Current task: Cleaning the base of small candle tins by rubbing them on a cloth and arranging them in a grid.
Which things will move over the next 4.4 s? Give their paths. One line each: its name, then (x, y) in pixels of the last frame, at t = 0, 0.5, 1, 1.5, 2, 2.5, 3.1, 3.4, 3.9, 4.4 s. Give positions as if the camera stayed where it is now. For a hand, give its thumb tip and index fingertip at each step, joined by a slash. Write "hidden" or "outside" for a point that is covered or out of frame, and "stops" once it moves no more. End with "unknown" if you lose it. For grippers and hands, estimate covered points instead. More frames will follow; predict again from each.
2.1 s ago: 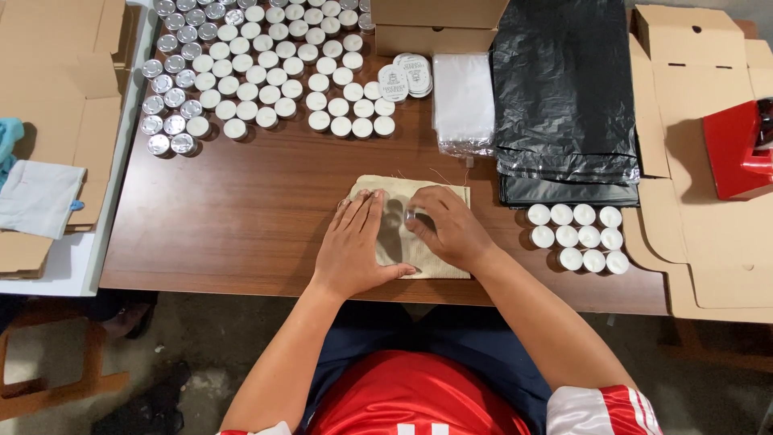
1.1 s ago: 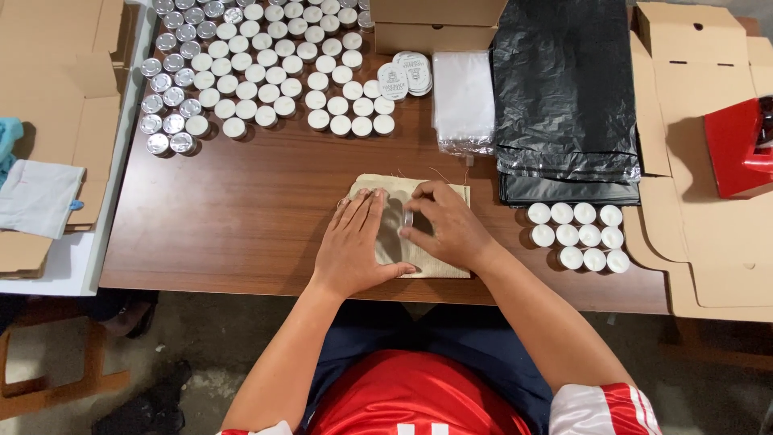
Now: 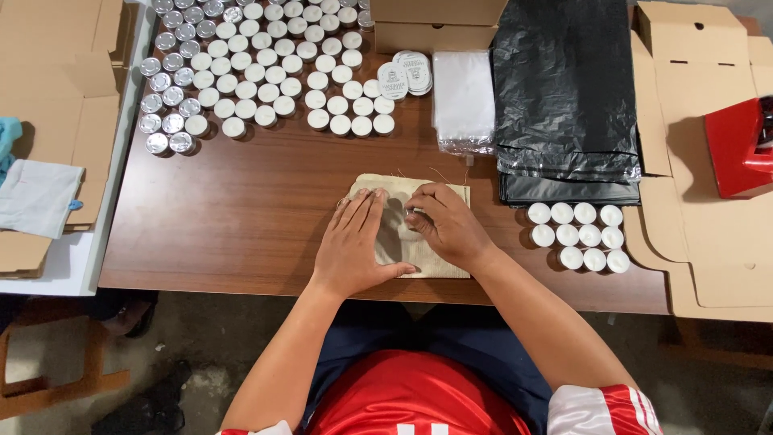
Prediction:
right hand: (408, 216)/(407, 206) (400, 230)/(405, 212) (400, 242)/(407, 222) (400, 226)/(404, 202) (405, 220)/(401, 217) (410, 221)/(417, 198) (400, 241)/(403, 214) (409, 217)/(412, 195) (410, 220)/(413, 200) (406, 228)/(405, 206)

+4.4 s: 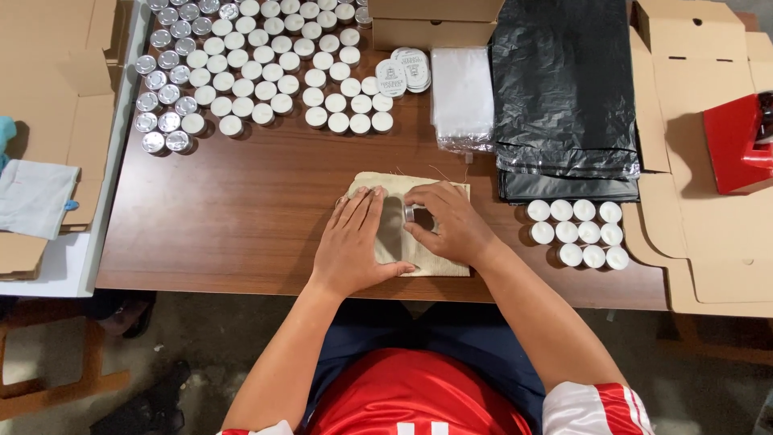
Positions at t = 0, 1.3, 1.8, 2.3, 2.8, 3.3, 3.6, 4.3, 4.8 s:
white tealight candle in a silver tin: (409, 214) (451, 241) (509, 255) (451, 251) (434, 245) stops
right hand: (406, 226)/(405, 204) (442, 251)/(442, 234) (526, 258)/(499, 234) (454, 271)/(449, 235) (417, 248)/(437, 234) (426, 256)/(431, 236) (414, 257)/(440, 235) (416, 268)/(432, 217) (422, 249)/(437, 234)

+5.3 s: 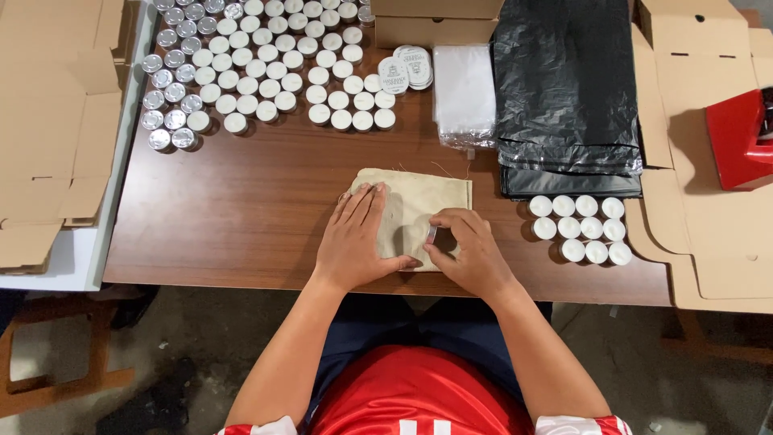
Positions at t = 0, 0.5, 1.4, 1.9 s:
white tealight candle in a silver tin: (432, 233) (429, 233) (430, 236) (463, 258)
right hand: (429, 247)/(430, 223) (426, 240)/(430, 218) (422, 250)/(430, 226) (455, 272)/(453, 245)

